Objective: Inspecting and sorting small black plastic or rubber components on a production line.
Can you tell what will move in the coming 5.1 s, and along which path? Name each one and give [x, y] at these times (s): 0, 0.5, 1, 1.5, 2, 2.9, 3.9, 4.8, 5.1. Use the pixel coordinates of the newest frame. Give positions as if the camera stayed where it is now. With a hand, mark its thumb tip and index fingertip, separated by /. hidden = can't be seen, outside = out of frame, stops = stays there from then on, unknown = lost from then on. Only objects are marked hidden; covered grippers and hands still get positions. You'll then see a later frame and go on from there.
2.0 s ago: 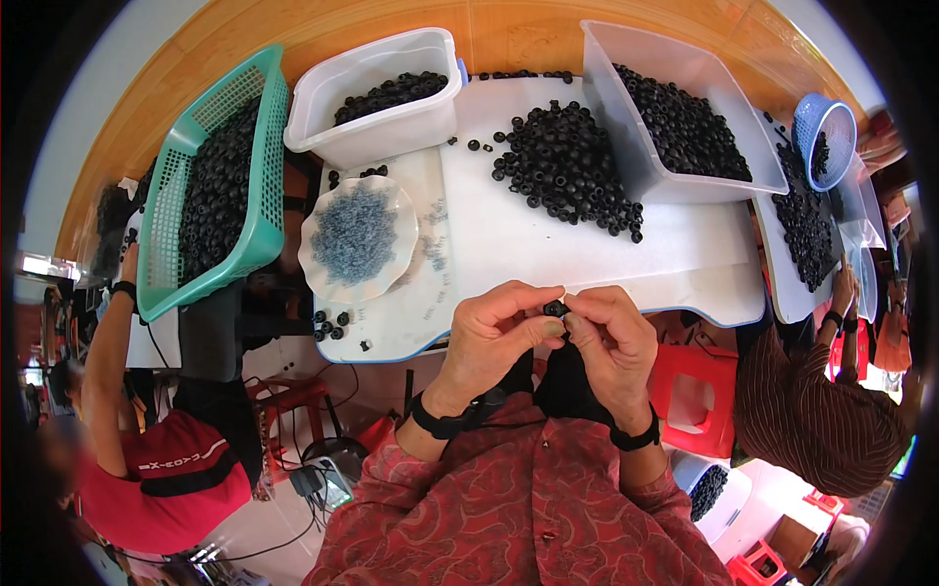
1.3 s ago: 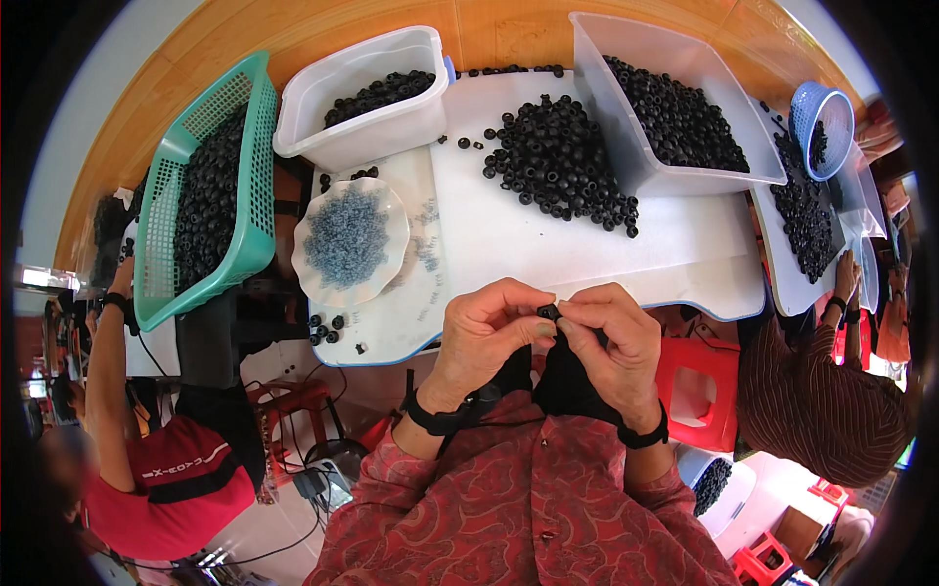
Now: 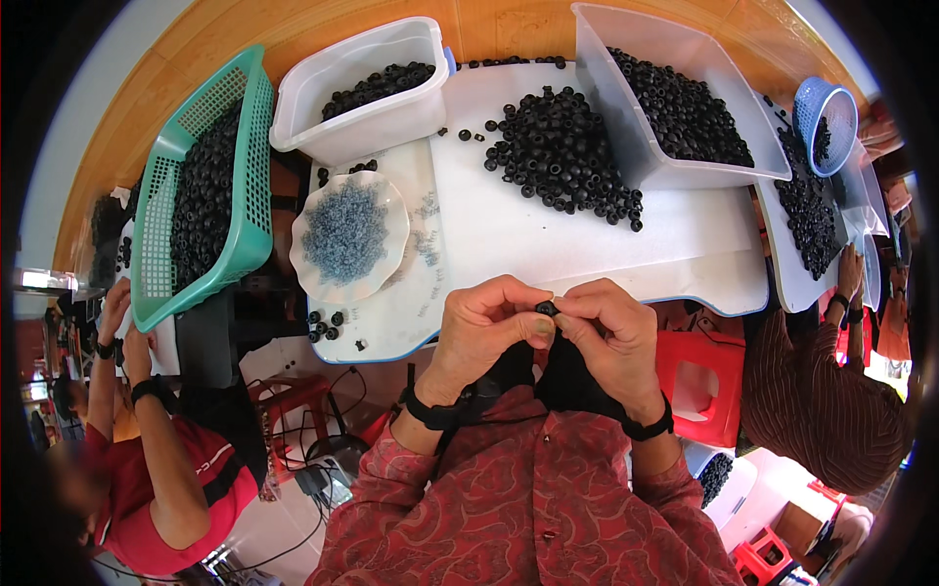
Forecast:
black round plastic cap: [544, 309] [533, 282] [525, 264] [531, 265] hidden hidden hidden [539, 267] [524, 263]
left hand: [544, 318]/[547, 299] [532, 290]/[534, 276] [529, 272]/[527, 263] [534, 273]/[529, 262] [540, 274]/[538, 262] [534, 281]/[534, 271] [531, 272]/[530, 266] [539, 274]/[542, 258] [531, 274]/[529, 252]
right hand: [563, 314]/[561, 304] [548, 287]/[542, 275] [541, 268]/[538, 264] [552, 268]/[544, 263] [504, 266]/[505, 226] [529, 252]/[513, 248] [531, 200]/[521, 201] [556, 271]/[553, 257] [556, 271]/[549, 256]

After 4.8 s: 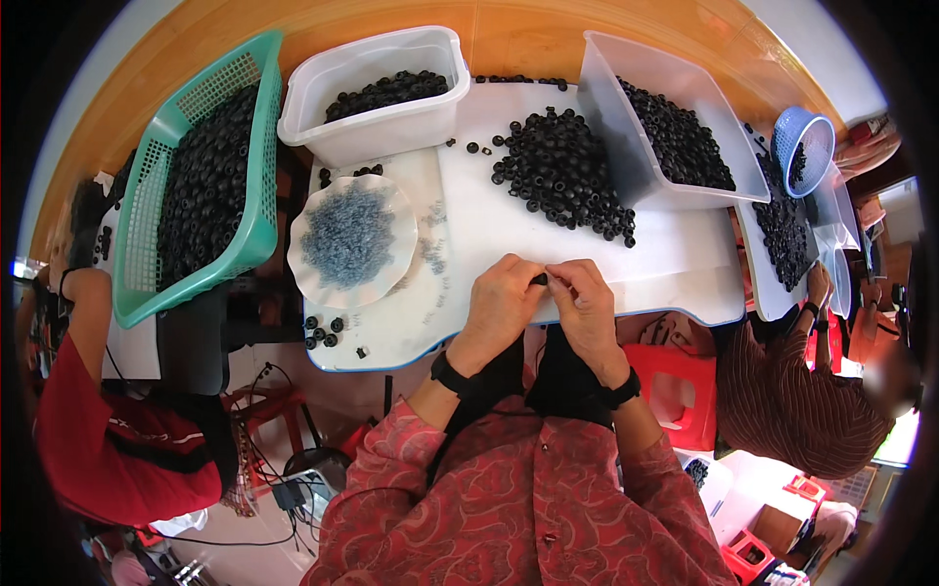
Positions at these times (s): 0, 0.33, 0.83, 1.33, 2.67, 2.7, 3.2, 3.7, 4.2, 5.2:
black round plastic cap: [538, 278] [525, 275] [516, 279] [512, 283] [506, 289] [505, 289] [493, 315] [431, 331] [430, 329] [457, 316]
tiny translucent ring: hidden hidden hidden [524, 283] [520, 297] [519, 298] [506, 309] [463, 313] hidden hidden
left hand: [538, 286]/[542, 270] [531, 285]/[531, 264] [517, 290]/[522, 264] [501, 281]/[519, 268] [495, 288]/[511, 272] [494, 288]/[510, 273] [478, 309]/[494, 300] [420, 327]/[433, 317] [415, 325]/[429, 314] [441, 313]/[457, 300]
right hand: [554, 282]/[552, 269] [555, 283]/[548, 268] [549, 286]/[542, 273] [544, 287]/[544, 273] [532, 300]/[526, 296] [532, 301]/[526, 295] [514, 313]/[517, 308] [471, 314]/[473, 309] [457, 282]/[457, 278] [489, 299]/[483, 287]

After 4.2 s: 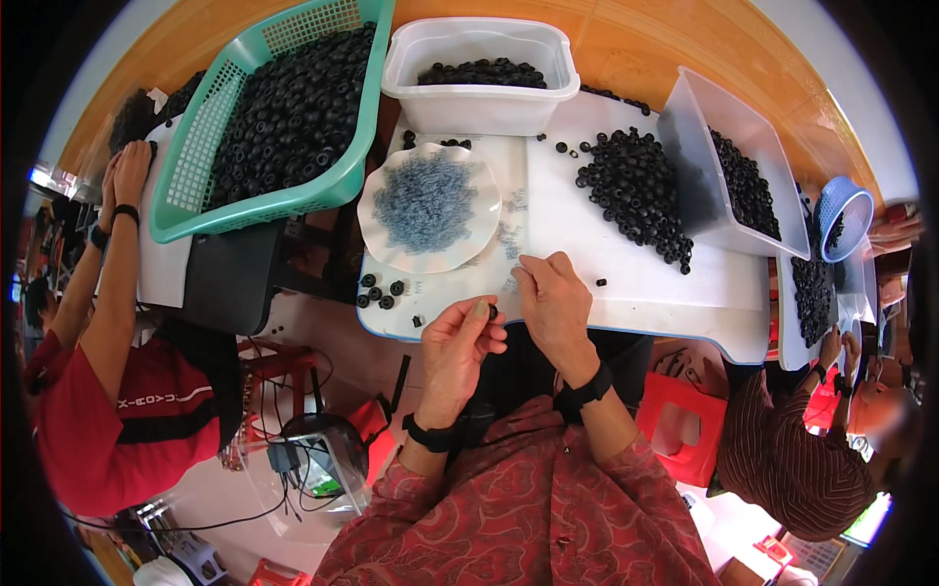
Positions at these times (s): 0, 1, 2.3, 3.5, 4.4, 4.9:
black round plastic cap: [491, 312] [523, 304] [549, 312] [549, 306] [561, 308] [563, 309]
small black cylindrical insert: [602, 281] [602, 281] [602, 281] [594, 288] [575, 310] [572, 310]
left hand: [478, 305]/[492, 297] [510, 297]/[525, 288] [539, 306]/[555, 298] [537, 299]/[554, 292] [550, 301]/[565, 293] [553, 302]/[565, 294]
right hand: [524, 272]/[525, 267] [557, 293]/[553, 281] [562, 315]/[563, 311] [595, 297]/[598, 283] [578, 315]/[578, 307] [576, 316]/[578, 308]

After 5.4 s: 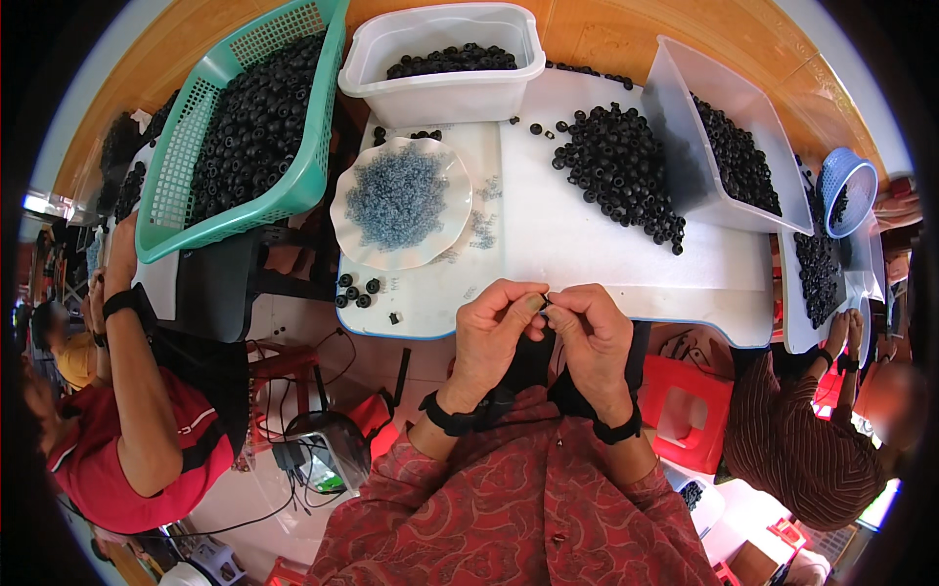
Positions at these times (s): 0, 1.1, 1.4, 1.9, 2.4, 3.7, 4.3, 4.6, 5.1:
black round plastic cap: [543, 300] [538, 300] [540, 295] hidden hidden hidden [553, 250] [545, 246] [546, 247]
left hand: [535, 298]/[545, 289] [527, 300]/[538, 285] [531, 297]/[542, 284] [548, 262]/[553, 253] [551, 271]/[559, 254] [573, 275]/[573, 248] [547, 251]/[553, 239] [538, 244]/[546, 235] [536, 244]/[545, 235]
right hand: [552, 309]/[556, 298] [551, 309]/[553, 295] [547, 304]/[548, 293] [557, 271]/[555, 261] [568, 269]/[561, 263] [556, 259]/[539, 225] [579, 252]/[577, 214] [555, 256]/[561, 233] [556, 253]/[561, 239]

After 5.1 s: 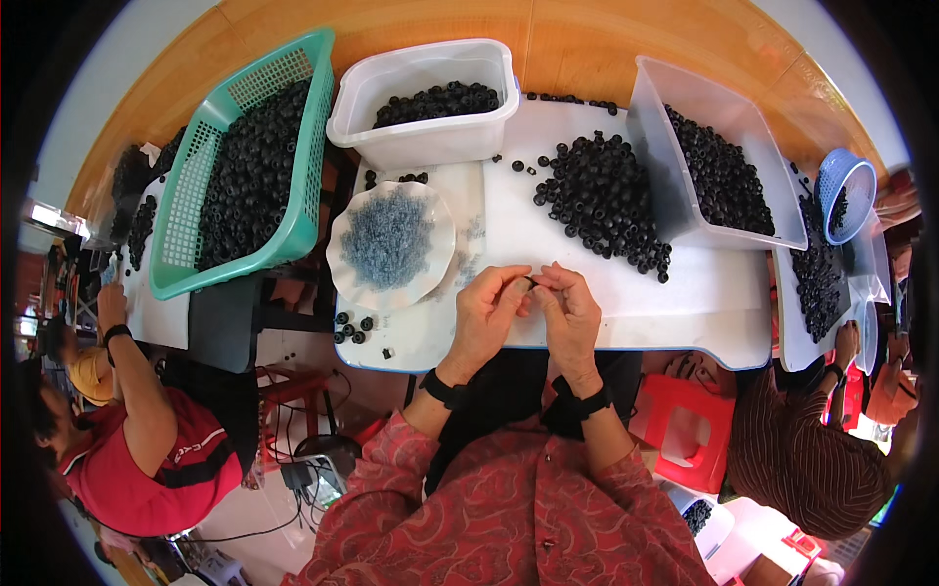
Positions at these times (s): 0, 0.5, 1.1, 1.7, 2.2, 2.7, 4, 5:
black round plastic cap: hidden hidden hidden [569, 231] [560, 240] [535, 263] [500, 313] [492, 307]
left hand: [520, 280]/[528, 271] [521, 286]/[533, 281] [457, 105]/[469, 116] [566, 242]/[569, 226] [566, 250]/[557, 234] [531, 261]/[540, 252] [489, 311]/[501, 297] [484, 308]/[496, 293]
right hand: [540, 288]/[545, 274] [541, 297]/[546, 280] [531, 297]/[538, 281] [541, 299]/[549, 282] [546, 297]/[554, 281] [548, 291]/[554, 277] [517, 273]/[514, 262] [507, 266]/[505, 262]

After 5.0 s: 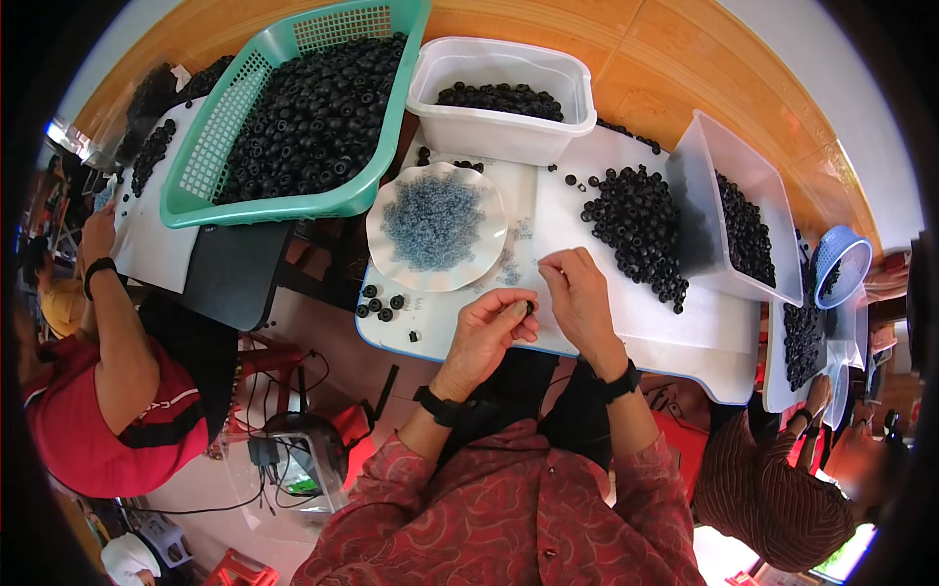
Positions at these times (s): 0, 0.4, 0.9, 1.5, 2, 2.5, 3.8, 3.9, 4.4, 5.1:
black round plastic cap: [528, 308] [528, 306] [535, 312] [537, 315] [548, 316] stops
black round plastic cap: hidden hidden hidden hidden hidden hidden [602, 303] [594, 310] [579, 315] [577, 313]
left hand: [521, 307]/[534, 295] [516, 304]/[530, 293] [524, 309]/[538, 299] [527, 310]/[544, 303] [541, 310]/[558, 303] stops
right hand: [549, 271]/[548, 266] [549, 310]/[548, 305] [548, 317]/[551, 313] [551, 318]/[553, 321] [558, 310]/[559, 317] [632, 290]/[637, 285] [600, 314]/[609, 302] [590, 320]/[602, 302] [575, 325]/[581, 308] [578, 322]/[578, 301]

